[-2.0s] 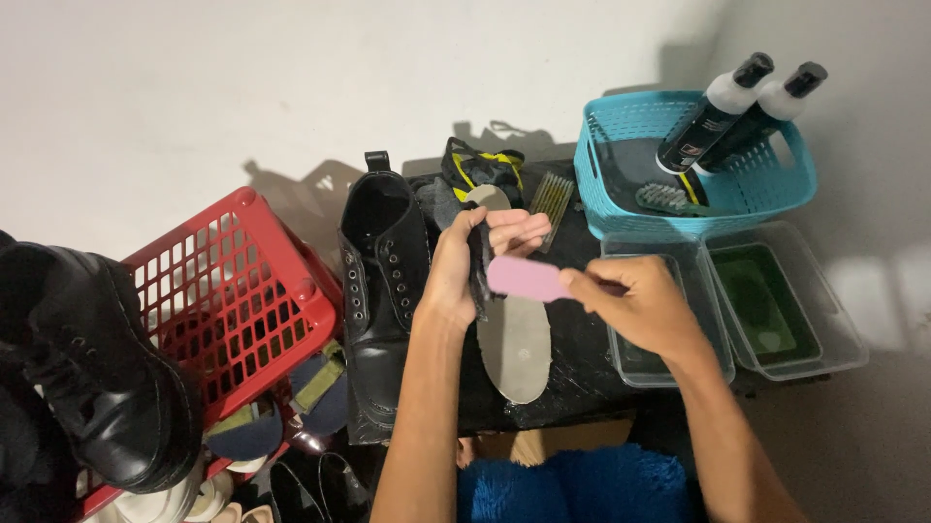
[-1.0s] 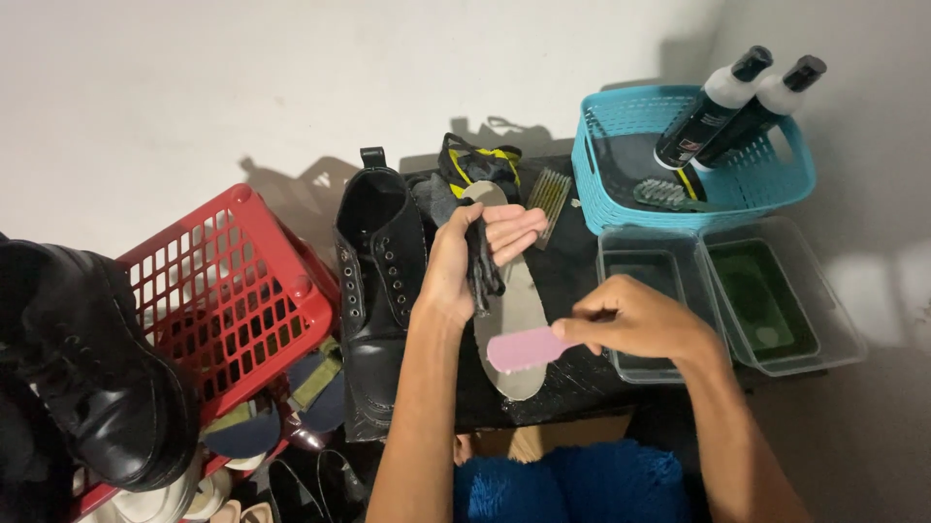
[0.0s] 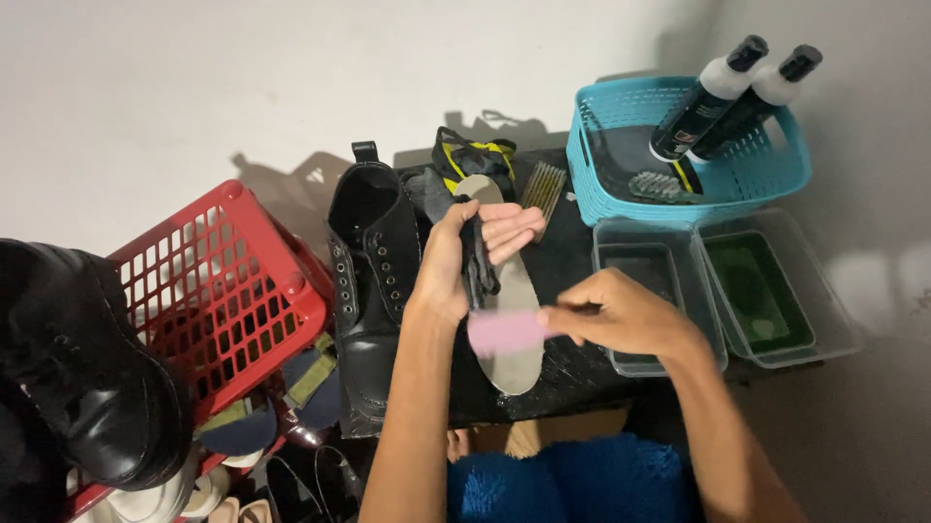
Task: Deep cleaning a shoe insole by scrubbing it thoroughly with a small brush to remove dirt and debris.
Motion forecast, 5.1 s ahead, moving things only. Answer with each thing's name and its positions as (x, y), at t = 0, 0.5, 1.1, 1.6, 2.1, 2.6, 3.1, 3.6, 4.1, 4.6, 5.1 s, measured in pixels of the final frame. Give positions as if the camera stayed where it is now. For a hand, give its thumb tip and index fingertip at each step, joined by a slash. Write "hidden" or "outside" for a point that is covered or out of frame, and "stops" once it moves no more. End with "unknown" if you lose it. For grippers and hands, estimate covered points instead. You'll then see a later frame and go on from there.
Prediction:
pink scrub brush: (518, 330) (534, 280) (522, 260) (518, 259) (520, 256) (523, 254) (521, 253) (508, 260) (505, 260) (510, 258) (513, 275)
bundle of black shoelaces: (476, 256) (474, 259) (486, 280) (482, 279) (485, 276) (484, 273) (483, 273) (477, 279) (476, 278) (479, 277) (475, 239)
right hand: (537, 317)/(575, 349) (570, 284)/(575, 314) (559, 263)/(548, 281) (553, 251)/(546, 271) (554, 255)/(547, 268) (556, 252)/(552, 275) (556, 249)/(555, 279) (540, 257)/(543, 285) (537, 260)/(540, 292) (542, 255)/(545, 286) (542, 270)/(548, 301)

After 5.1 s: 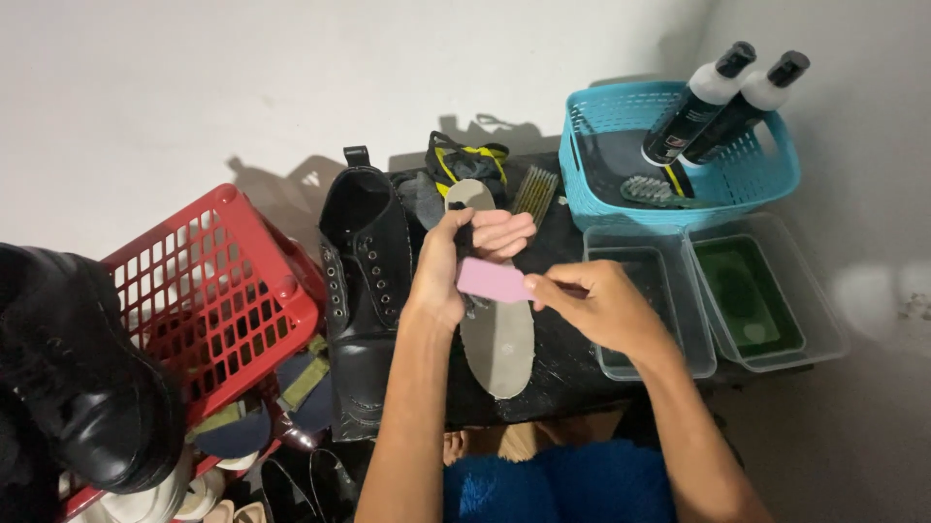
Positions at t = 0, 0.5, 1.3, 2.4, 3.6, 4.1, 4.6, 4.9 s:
pink scrub brush: (503, 283) (512, 261) (510, 273) (524, 301) (519, 294) (525, 316) (525, 258) (532, 251)
bundle of black shoelaces: (465, 247) (472, 274) (473, 240) (471, 262) stops
right hand: (532, 278)/(539, 309) (544, 263)/(543, 294) (537, 275)/(545, 310) (552, 297)/(567, 332) (542, 295)/(565, 336) (552, 305)/(574, 344) (558, 267)/(566, 306) (561, 259)/(573, 303)

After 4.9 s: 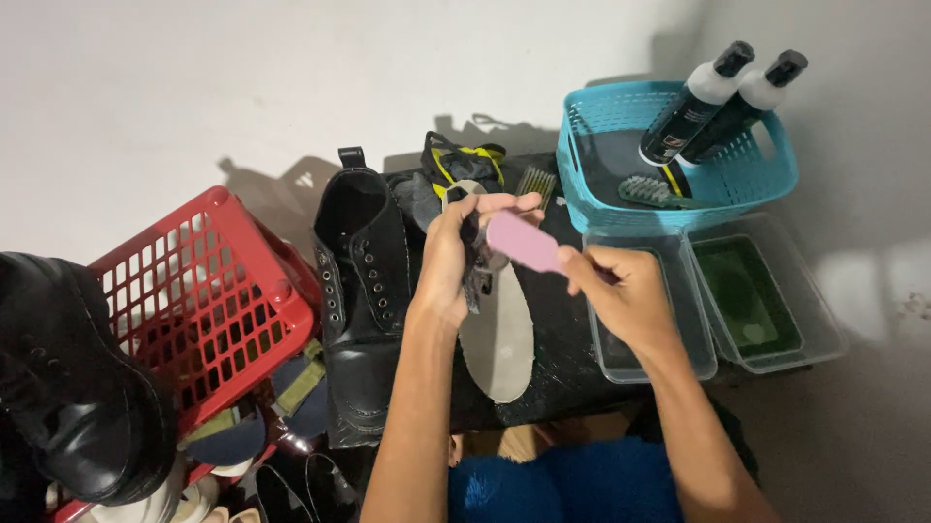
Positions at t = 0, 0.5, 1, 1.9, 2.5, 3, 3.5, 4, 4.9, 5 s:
pink scrub brush: (532, 247) (564, 251) (518, 274) (504, 290) (518, 302) (509, 282) (511, 289) (511, 258) (497, 253) (496, 252)
bundle of black shoelaces: (474, 256) (469, 258) (465, 253) (461, 248) (460, 255) (463, 249) (461, 255) (472, 266) (478, 281) (478, 280)
left hand: (479, 192)/(521, 201) (467, 196)/(507, 198) (475, 195)/(504, 202) (465, 199)/(499, 201) (461, 195)/(496, 193) (464, 202)/(501, 207) (466, 195)/(504, 196) (470, 195)/(506, 199) (471, 205)/(505, 218) (470, 206)/(506, 218)
right hand: (562, 254)/(574, 298) (594, 253)/(607, 302) (549, 273)/(574, 322) (531, 288)/(571, 337) (547, 296)/(587, 339) (541, 287)/(575, 337) (540, 291)/(581, 340) (541, 267)/(557, 320) (525, 272)/(536, 327) (522, 271)/(533, 324)

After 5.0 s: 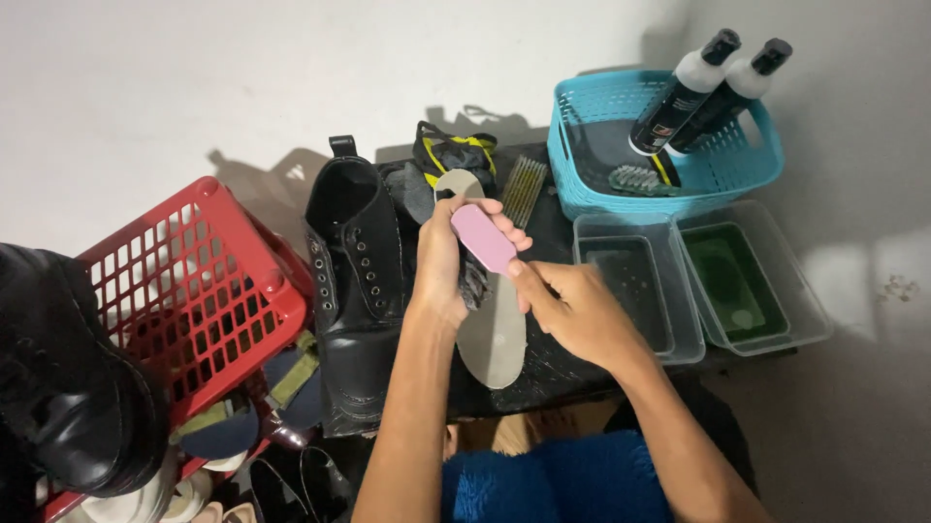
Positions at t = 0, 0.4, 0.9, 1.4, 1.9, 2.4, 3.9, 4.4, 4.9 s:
pink scrub brush: (489, 244) (497, 240) (490, 240) (493, 242) (490, 247) (491, 241) (517, 235) stops
bundle of black shoelaces: (471, 273) (479, 272) (477, 273) (485, 275) (479, 277) (481, 268) (506, 263) stops
left hand: (463, 199)/(499, 211) (471, 196)/(509, 209) (464, 197)/(497, 212) (467, 192)/(498, 212) (462, 198)/(493, 222) (469, 192)/(501, 218) (495, 187)/(525, 214) stops
right hand: (515, 262)/(527, 316) (523, 259)/(529, 311) (521, 257)/(523, 296) (520, 260)/(517, 289) (512, 269)/(509, 294) (513, 260)/(513, 293) (537, 251)/(532, 295) stops

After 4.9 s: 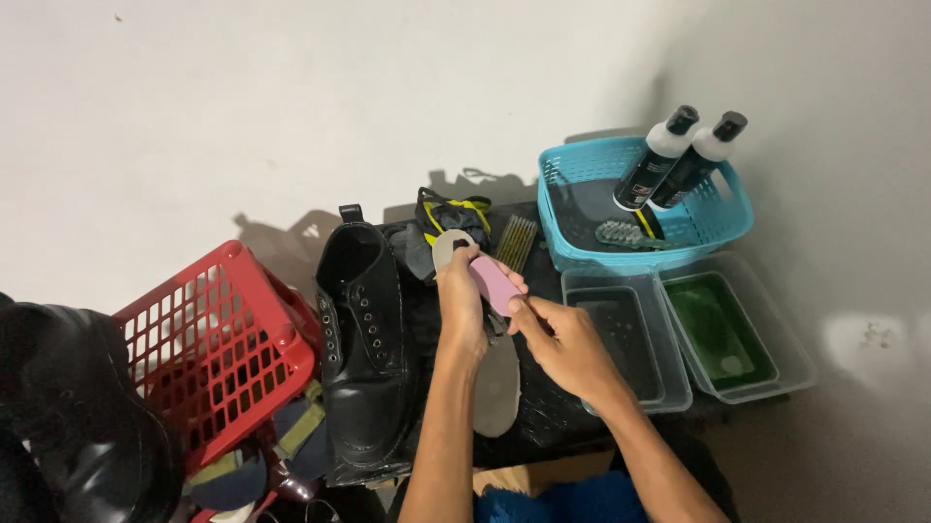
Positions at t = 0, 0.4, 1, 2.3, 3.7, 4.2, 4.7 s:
pink scrub brush: (499, 289) (510, 286) (513, 279) (517, 279) (504, 287) stops
bundle of black shoelaces: (493, 318) (502, 313) (498, 301) (502, 305) (481, 305) stops
left hand: (480, 248)/(510, 271) (492, 241)/(521, 266) (492, 232)/(510, 245) (490, 237)/(523, 240) (475, 241)/(503, 254) (480, 233)/(501, 248) (478, 238)/(509, 255)
right hand: (515, 305)/(518, 345) (525, 301)/(523, 341) (534, 294)/(532, 325) (538, 292)/(533, 328) (527, 303)/(514, 317) (525, 302)/(513, 318) (531, 301)/(520, 321)

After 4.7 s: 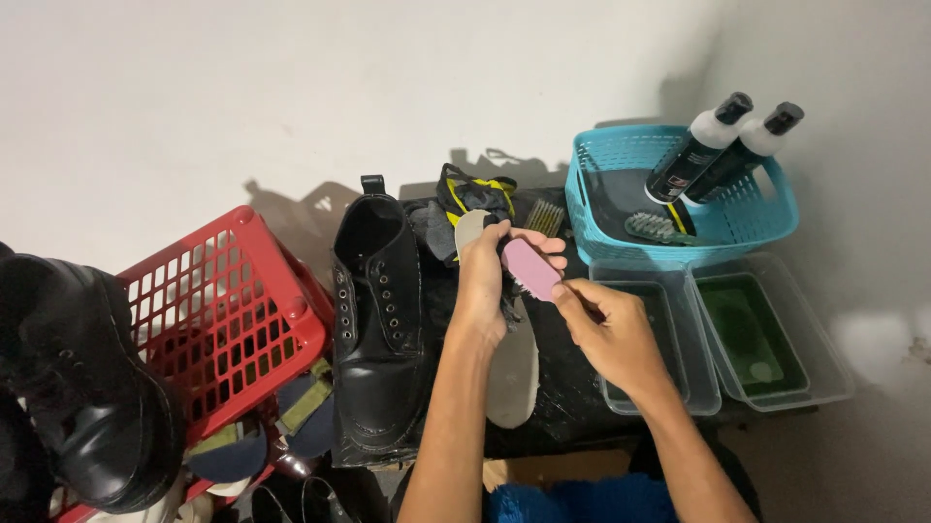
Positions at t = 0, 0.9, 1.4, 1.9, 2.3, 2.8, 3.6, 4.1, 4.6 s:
pink scrub brush: (535, 273) (536, 293) (539, 283) (534, 298) (551, 275) (554, 266) (565, 269) (573, 281) (548, 296)
bundle of black shoelaces: (508, 291) (504, 265) (507, 292) (500, 263) (524, 281) (515, 274) (526, 276) (516, 276) (502, 269)
left hand: (511, 220)/(543, 241) (506, 225)/(541, 242) (507, 224)/(546, 244) (501, 222)/(537, 240) (519, 212)/(561, 229) (518, 211)/(558, 227) (521, 216)/(559, 230) (512, 211)/(555, 222) (495, 205)/(531, 207)
right hand: (562, 291)/(549, 311) (563, 293)/(572, 345) (570, 290)/(575, 343) (561, 296)/(575, 347) (577, 278)/(591, 336) (581, 270)/(588, 328) (621, 258)/(580, 314) (595, 267)/(590, 335) (569, 287)/(596, 358)

